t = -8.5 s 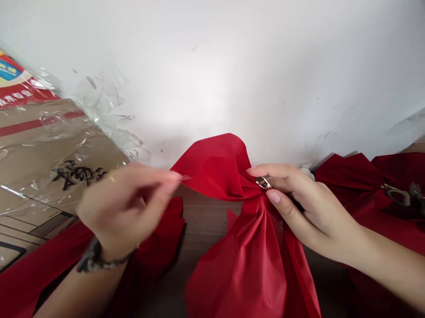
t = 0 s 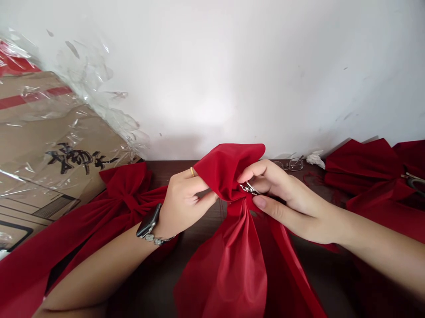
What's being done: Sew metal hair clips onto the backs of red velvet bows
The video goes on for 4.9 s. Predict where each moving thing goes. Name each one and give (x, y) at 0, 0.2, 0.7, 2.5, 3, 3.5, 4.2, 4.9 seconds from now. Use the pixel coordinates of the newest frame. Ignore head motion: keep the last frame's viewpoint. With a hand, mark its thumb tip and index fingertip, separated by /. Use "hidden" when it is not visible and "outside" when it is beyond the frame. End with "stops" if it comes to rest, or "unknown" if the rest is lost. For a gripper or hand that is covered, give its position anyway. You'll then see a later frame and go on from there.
red velvet bow with metal hair clip: (242, 208) (240, 207) (239, 200) (232, 205) (235, 205) (232, 202) (238, 197) (234, 204)
left hand: (219, 184)/(221, 195) (224, 189)/(226, 180) (235, 186)/(237, 173) (225, 172)/(227, 167) (223, 171)/(225, 165) (221, 170)/(220, 171) (228, 176)/(229, 174) (231, 191)/(227, 182)
right hand: (254, 199)/(241, 186) (249, 200)/(238, 185) (248, 186)/(245, 182) unknown

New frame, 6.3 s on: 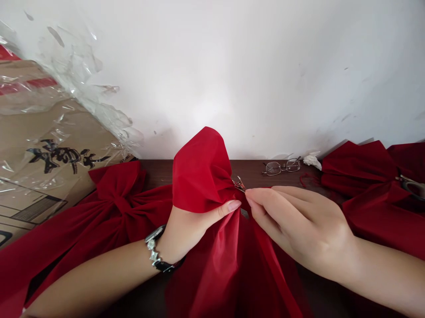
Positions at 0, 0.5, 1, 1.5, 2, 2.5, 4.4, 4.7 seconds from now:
red velvet bow with metal hair clip: (234, 212) (237, 215) (237, 215) (240, 215) (237, 215) (238, 218) (243, 217) (242, 217)
right hand: (259, 201)/(267, 226) (246, 210)/(253, 205) (243, 211)/(242, 188) (243, 209)/(250, 192) (250, 205)/(235, 196) (254, 206)/(239, 206) (250, 201)/(242, 196) (247, 205)/(241, 200)

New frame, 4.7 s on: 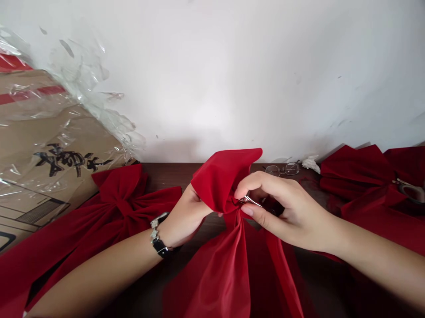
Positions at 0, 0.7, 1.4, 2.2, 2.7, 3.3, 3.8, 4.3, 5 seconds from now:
red velvet bow with metal hair clip: (240, 219) (257, 202) (257, 208) (234, 216) (228, 222) (228, 224) (231, 229) (232, 234) (231, 230)
sewing needle with red thread: hidden hidden (98, 121) (199, 222) hidden hidden hidden hidden hidden
right hand: (245, 207)/(240, 202) (262, 208)/(245, 174) (283, 202)/(240, 176) (251, 206)/(240, 203) (246, 207)/(241, 207) (243, 201)/(243, 209) (248, 210)/(250, 218) (247, 213)/(253, 222) (248, 203)/(252, 206)

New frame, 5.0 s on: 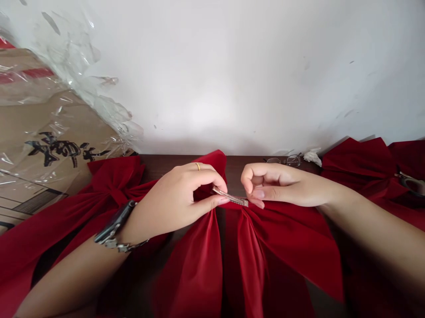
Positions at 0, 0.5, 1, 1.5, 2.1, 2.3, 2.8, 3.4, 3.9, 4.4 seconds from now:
red velvet bow with metal hair clip: (231, 221) (227, 202) (233, 204) (234, 202) (242, 200) (248, 196) (260, 187) (287, 207) (283, 208) (248, 203)
sewing needle with red thread: hidden hidden hidden hidden (195, 181) (171, 158) (144, 133) (143, 140) (146, 143) (140, 127)
left hand: (225, 195)/(224, 197) (225, 177)/(225, 177) (224, 184)/(233, 188) (201, 206)/(212, 218) (185, 186)/(193, 191) unknown
right hand: (250, 194)/(253, 197) (253, 193)/(234, 189) (249, 186)/(238, 185) (253, 185)/(242, 181) (259, 178)/(244, 173) (255, 179)/(249, 174) (271, 168)/(265, 163) (305, 184)/(297, 187) (301, 189)/(293, 189) (261, 170)/(250, 167)

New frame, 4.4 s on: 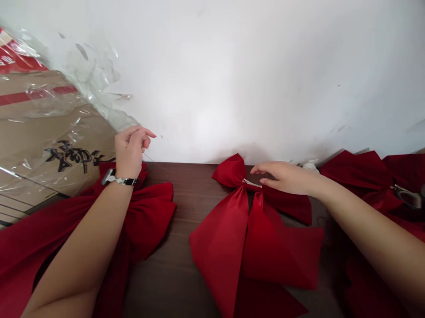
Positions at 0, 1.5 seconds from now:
sewing needle with red thread: (149, 138) (221, 207)
left hand: (144, 134)/(155, 137) (211, 178)/(223, 188)
right hand: (261, 180)/(251, 177) (227, 222)/(230, 219)

